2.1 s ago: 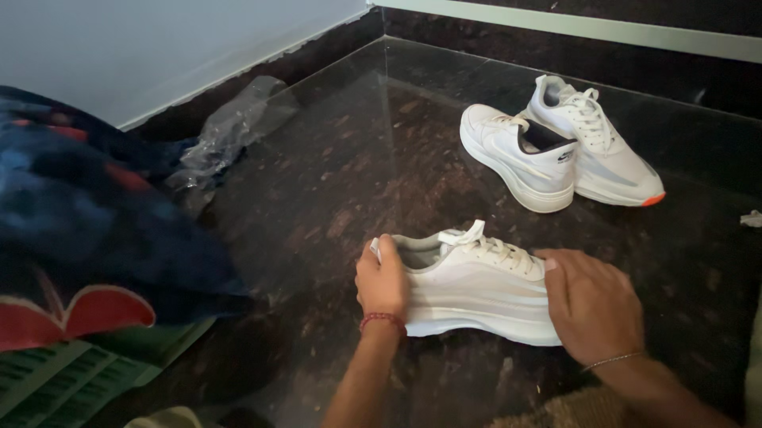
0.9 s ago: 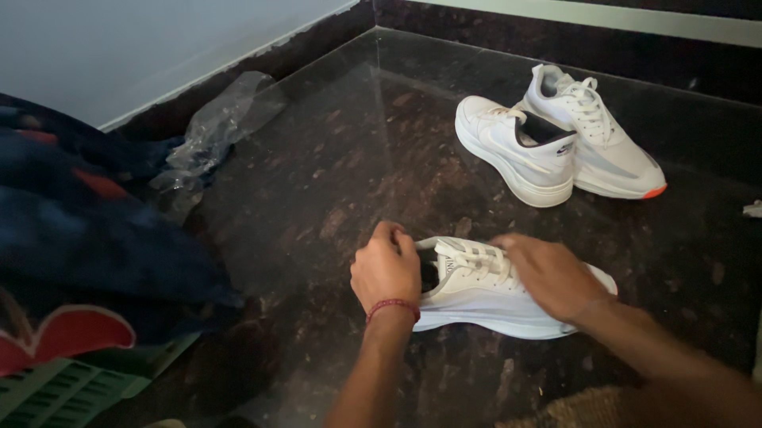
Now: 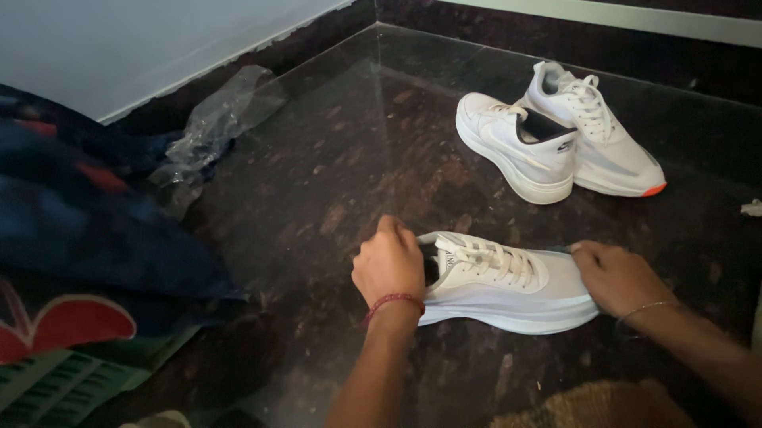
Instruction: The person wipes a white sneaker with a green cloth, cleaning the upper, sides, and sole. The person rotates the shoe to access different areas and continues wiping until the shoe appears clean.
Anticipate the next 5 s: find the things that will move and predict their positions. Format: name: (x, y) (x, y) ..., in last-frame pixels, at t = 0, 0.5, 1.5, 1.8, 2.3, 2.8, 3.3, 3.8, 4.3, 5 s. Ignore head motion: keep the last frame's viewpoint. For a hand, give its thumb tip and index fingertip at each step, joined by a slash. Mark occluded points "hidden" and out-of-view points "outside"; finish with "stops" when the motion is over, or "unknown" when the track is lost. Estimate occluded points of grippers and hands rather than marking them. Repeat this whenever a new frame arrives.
white sneaker with orange stripe: (491, 284) (492, 285) (493, 298) (495, 286) (506, 287) (505, 284) stops
green cloth: (560, 250) (504, 241) (582, 267) (600, 262) (496, 224) (454, 243) (578, 217) (616, 240) (505, 227) (459, 227)
left hand: (402, 228)/(401, 233) (403, 228)/(402, 234) (393, 246)/(393, 251) (390, 262)/(390, 242) (395, 282)/(400, 242) (412, 241)/(411, 238) (410, 233)/(412, 238) stops
right hand: (572, 244)/(569, 249) (525, 241)/(522, 238) (610, 267)/(593, 283) (617, 251)/(601, 264) (513, 235)/(508, 216) (487, 240)/(467, 230) (608, 234)/(607, 230) (624, 261)/(618, 265) (527, 239)/(516, 206) (453, 240)/(455, 230)

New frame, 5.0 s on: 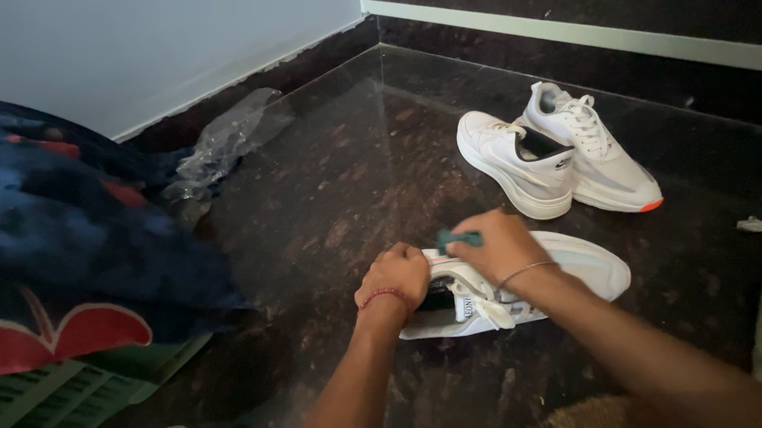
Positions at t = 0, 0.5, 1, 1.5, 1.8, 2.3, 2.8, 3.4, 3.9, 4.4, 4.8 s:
white sneaker with orange stripe: (506, 290) (506, 283) (507, 286) (505, 282) (506, 288) (505, 287) (501, 275) (497, 288) (492, 290) stops
green cloth: (458, 240) (547, 225) (437, 241) (569, 234) (482, 234) (482, 231) (535, 224) (533, 247) (536, 252) (509, 245) (512, 247)
right hand: (453, 252)/(455, 243) (542, 239)/(548, 228) (442, 254)/(441, 249) (565, 244)/(573, 238) (488, 245)/(485, 240) (496, 244)/(490, 240) (542, 278)/(553, 232) (534, 313)/(545, 249) (534, 322)/(551, 255) (507, 318)/(526, 247) (521, 331)/(527, 242)

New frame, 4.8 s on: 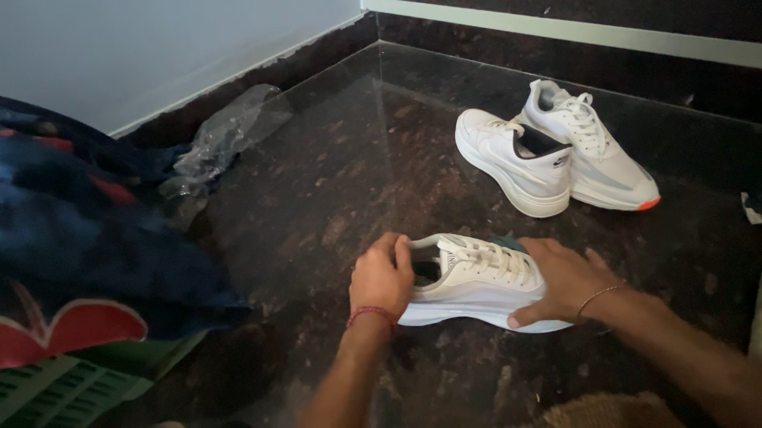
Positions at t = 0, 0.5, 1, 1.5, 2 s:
white sneaker with orange stripe: (486, 283) (489, 282) (489, 282) (487, 296) (488, 321)
green cloth: (510, 244) (545, 250) (539, 248) (551, 265) (578, 289)
left hand: (402, 237)/(403, 242) (402, 235)/(400, 250) (402, 236)/(399, 247) (395, 248)/(393, 256) (369, 242)/(365, 271)
right hand: (517, 327)/(525, 239) (523, 329)/(559, 259) (537, 330)/(563, 243) (539, 344)/(573, 268) (551, 329)/(575, 304)

